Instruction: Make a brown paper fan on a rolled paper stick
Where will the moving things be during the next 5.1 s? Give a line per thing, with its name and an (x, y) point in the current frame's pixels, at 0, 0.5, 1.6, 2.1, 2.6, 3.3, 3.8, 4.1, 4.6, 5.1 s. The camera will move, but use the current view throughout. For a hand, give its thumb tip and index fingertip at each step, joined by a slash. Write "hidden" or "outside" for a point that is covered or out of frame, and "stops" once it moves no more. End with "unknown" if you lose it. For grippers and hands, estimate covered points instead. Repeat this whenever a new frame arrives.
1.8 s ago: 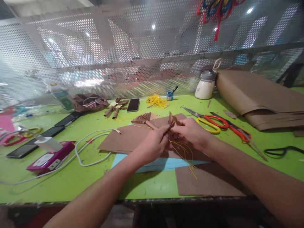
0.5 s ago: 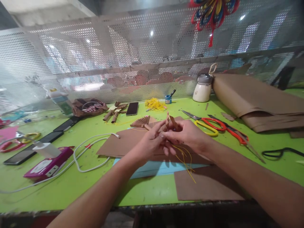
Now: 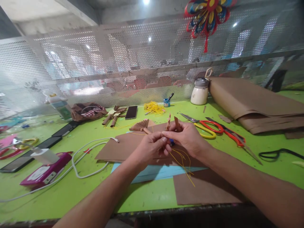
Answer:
brown paper fan on rolled stick with yellow string: (146, 130) (146, 130) (146, 130) (146, 130) (146, 130) (149, 134) (151, 135) (150, 128) (148, 116) (147, 103)
small pleated brown paper piece: (169, 122) (173, 131) (171, 119) (166, 126) (163, 132) (171, 118) (164, 126) (161, 130) (164, 126) (163, 126)
small pleated brown paper piece: (177, 124) (203, 103) (180, 122) (173, 131) (175, 128) (176, 125) hidden hidden hidden (173, 131)
left hand: (171, 138)/(171, 143) (172, 143)/(170, 152) (169, 136)/(168, 142) (166, 140)/(167, 144) (162, 140)/(161, 146) (139, 123)/(142, 130) (152, 135)/(149, 142) unknown
right hand: (164, 132)/(171, 134) (184, 107)/(190, 111) (164, 129)/(170, 132) (165, 137)/(167, 140) (165, 141)/(164, 145) (170, 128)/(169, 130) (168, 136)/(167, 138) (166, 140)/(167, 142) (163, 138)/(164, 140) (161, 145)/(165, 144)

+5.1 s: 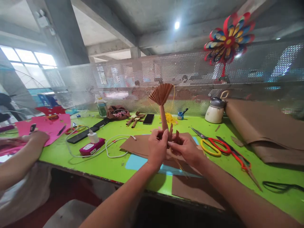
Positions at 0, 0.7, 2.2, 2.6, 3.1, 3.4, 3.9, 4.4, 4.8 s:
brown paper fan on rolled stick with yellow string: (163, 114) (158, 115) (156, 116) (156, 114) (154, 114) (157, 110) (159, 107) stops
small pleated brown paper piece: (171, 132) (175, 133) (176, 134) (174, 134) (174, 132) (174, 135) (177, 134) stops
small pleated brown paper piece: (177, 137) (183, 137) (184, 139) (182, 138) stops
left hand: (168, 131)/(167, 135) (167, 132)/(173, 129) (157, 118)/(161, 115) (161, 118)/(162, 119) (160, 119)/(161, 119) (161, 117)/(165, 119) (162, 117)/(169, 116) stops
right hand: (167, 143)/(170, 145) (174, 148)/(173, 147) (177, 150)/(175, 148) (173, 148)/(174, 147) (173, 149)/(172, 148) (173, 146)/(173, 148) (178, 146)/(177, 147) (178, 145)/(175, 146) (177, 146)/(172, 145)

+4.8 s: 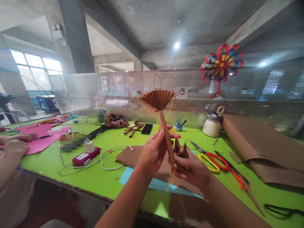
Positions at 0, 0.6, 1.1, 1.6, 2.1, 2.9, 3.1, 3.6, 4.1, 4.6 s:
brown paper fan on rolled stick with yellow string: (163, 120) (163, 125) (166, 126) (168, 129) (165, 130) (171, 134) (171, 133) (172, 135) (164, 131) (158, 127)
small pleated brown paper piece: (177, 147) (177, 142) (180, 138) (179, 141) (177, 142) (181, 141) (181, 141) (180, 141) (171, 139) (164, 132)
small pleated brown paper piece: (184, 151) (184, 146) (186, 143) (186, 145) (184, 145) (187, 146) (186, 146) (188, 145) (189, 144) hidden
left hand: (165, 132)/(171, 129) (164, 137)/(165, 136) (169, 137)/(166, 138) (170, 142)/(168, 138) (165, 139)/(167, 141) (175, 148)/(176, 149) (174, 148)/(176, 147) (175, 153)/(176, 151) (172, 148)/(170, 142) (167, 143)/(166, 142)
right hand: (177, 160)/(172, 159) (173, 152)/(173, 152) (176, 148)/(176, 149) (173, 149)/(177, 151) (171, 150)/(175, 150) (173, 148)/(173, 149) (172, 149)/(172, 148) (174, 147)/(175, 148) (184, 149)/(183, 149) (186, 167)/(183, 161)

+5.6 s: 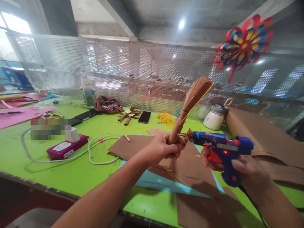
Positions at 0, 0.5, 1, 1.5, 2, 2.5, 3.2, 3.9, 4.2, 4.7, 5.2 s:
brown paper fan on rolled stick with yellow string: (182, 118) (184, 119) (184, 118) (183, 119) (184, 119) (183, 119) (186, 120) (188, 121) (188, 122) (183, 117) (163, 112)
small pleated brown paper piece: (187, 136) (187, 139) (188, 138) (187, 139) (188, 138) (188, 137) (188, 136) (188, 136) (189, 135) (185, 131) (169, 120)
blue hot glue gun: (226, 149) (224, 154) (223, 154) (222, 154) (224, 153) (225, 152) (229, 151) (228, 152) (231, 154) (216, 142) (179, 153)
left hand: (186, 149)/(181, 148) (185, 150)/(183, 149) (185, 150)/(182, 146) (186, 149)/(182, 148) (187, 151)/(183, 148) (185, 152)/(183, 148) (188, 154)/(183, 153) (190, 156)/(183, 155) (190, 157)/(184, 155) (188, 151)/(182, 152) (175, 134)/(171, 134)
right hand: (231, 162)/(209, 156) (231, 170)/(210, 160) (230, 167)/(211, 156) (229, 167)/(212, 156) (231, 165)/(215, 156) (233, 165)/(213, 154) (235, 164)/(212, 150) (237, 166)/(214, 155) (239, 167)/(221, 154) (215, 154)/(208, 149) (184, 160)/(183, 152)

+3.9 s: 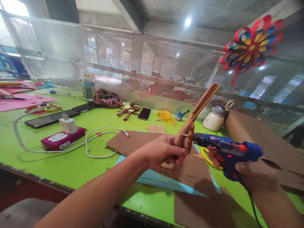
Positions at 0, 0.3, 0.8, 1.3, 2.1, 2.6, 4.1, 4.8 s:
brown paper fan on rolled stick with yellow string: (191, 119) (191, 120) (187, 115) (166, 109) (182, 119) (188, 125) (189, 125) (189, 122)
small pleated brown paper piece: (190, 134) (191, 133) (187, 129) (171, 117) (189, 129) (199, 126) (197, 126) (186, 124)
small pleated brown paper piece: hidden hidden hidden hidden (199, 141) (209, 138) (203, 139) (214, 134)
blue hot glue gun: (232, 153) (235, 155) (219, 142) (179, 151) (195, 157) stops
left hand: (191, 155)/(183, 153) (191, 155)/(184, 153) (189, 149)/(182, 150) (177, 132)/(172, 131) (185, 146)/(180, 144) (187, 155)/(187, 146) (185, 140)/(188, 150) (183, 135)/(188, 155)
right hand: (238, 167)/(215, 155) (241, 168)/(221, 154) (216, 154)/(208, 149) (183, 158)/(182, 150) (184, 141)/(183, 142) (189, 139)/(189, 139) (186, 138)/(190, 140) (194, 134)/(196, 138)

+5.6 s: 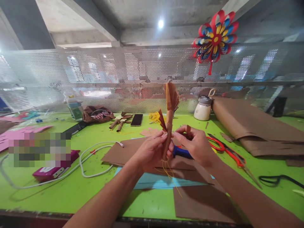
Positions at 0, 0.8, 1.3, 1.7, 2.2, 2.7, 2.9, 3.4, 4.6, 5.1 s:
brown paper fan on rolled stick with yellow string: (170, 118) (171, 118) (172, 118) (168, 118) (164, 117) (157, 121) (161, 125) (164, 133) (160, 151) (160, 151)
small pleated brown paper piece: (162, 120) (160, 120) (159, 122) (157, 120) (156, 119) (152, 122) (155, 125) (158, 134) hidden hidden
small pleated brown paper piece: (188, 132) (187, 132) (184, 135) (182, 137) (181, 136) (179, 133) (179, 133) (175, 132) stops
left hand: (168, 135)/(171, 140) (165, 135)/(170, 141) (164, 136)/(168, 141) (162, 134)/(169, 136) (157, 135)/(169, 133) (163, 140)/(158, 137) (162, 140)/(158, 140) (162, 148)/(157, 144) (151, 146)/(147, 146) (171, 139)/(165, 141)
right hand: (174, 134)/(175, 139) (172, 135)/(175, 140) (169, 139)/(171, 143) (168, 140)/(170, 143) (169, 139)/(171, 142) (172, 138)/(173, 136) (172, 139)/(173, 135) (172, 139)/(171, 138) (174, 137)/(173, 140) (172, 139)/(170, 135)

